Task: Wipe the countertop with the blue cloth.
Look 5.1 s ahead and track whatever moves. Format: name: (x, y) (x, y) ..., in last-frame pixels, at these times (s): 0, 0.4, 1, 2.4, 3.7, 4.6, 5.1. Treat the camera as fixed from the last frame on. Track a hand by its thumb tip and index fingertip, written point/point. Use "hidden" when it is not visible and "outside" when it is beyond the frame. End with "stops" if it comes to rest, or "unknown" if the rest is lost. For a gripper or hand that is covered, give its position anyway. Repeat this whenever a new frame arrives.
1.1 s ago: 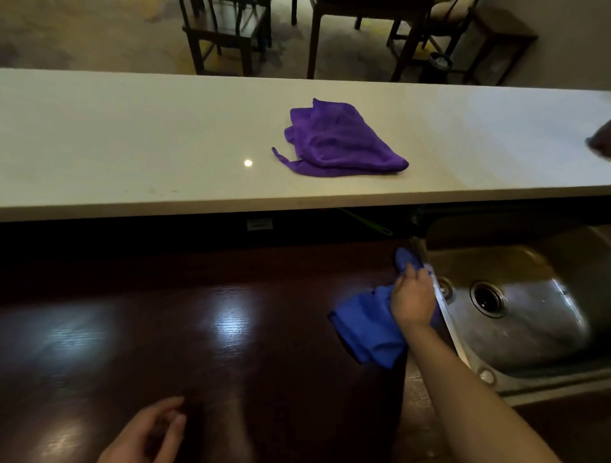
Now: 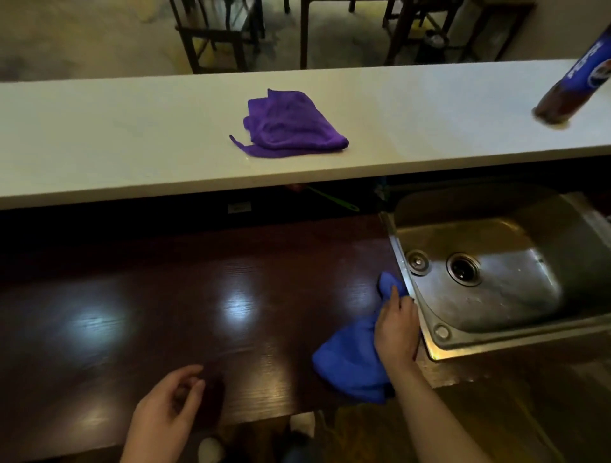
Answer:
blue cloth: (365, 349) (334, 288) (190, 283) (130, 398) (367, 322) (172, 286) (39, 393)
left hand: (200, 391)/(205, 374) (143, 417)/(140, 397) outside/(31, 461) (28, 417)/(32, 399) (259, 321)/(263, 307) (14, 414)/(15, 401) outside
right hand: (388, 312)/(398, 294) (336, 242)/(343, 231) (166, 260)/(168, 245) (118, 402)/(113, 375) (372, 267)/(379, 253) (144, 277)/(150, 267) outside

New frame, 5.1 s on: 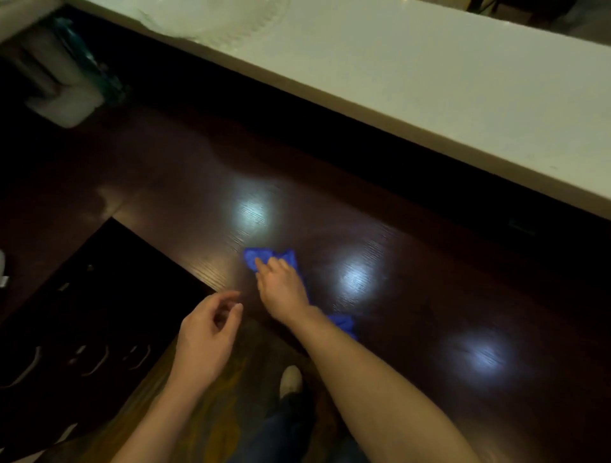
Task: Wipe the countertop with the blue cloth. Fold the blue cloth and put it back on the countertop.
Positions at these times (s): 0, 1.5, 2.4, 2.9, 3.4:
blue cloth: (291, 282) (521, 370) outside outside outside
left hand: (241, 307)/(243, 296) (525, 282)/(551, 272) (595, 287)/outside outside outside
right hand: (260, 271)/(260, 257) outside outside outside outside

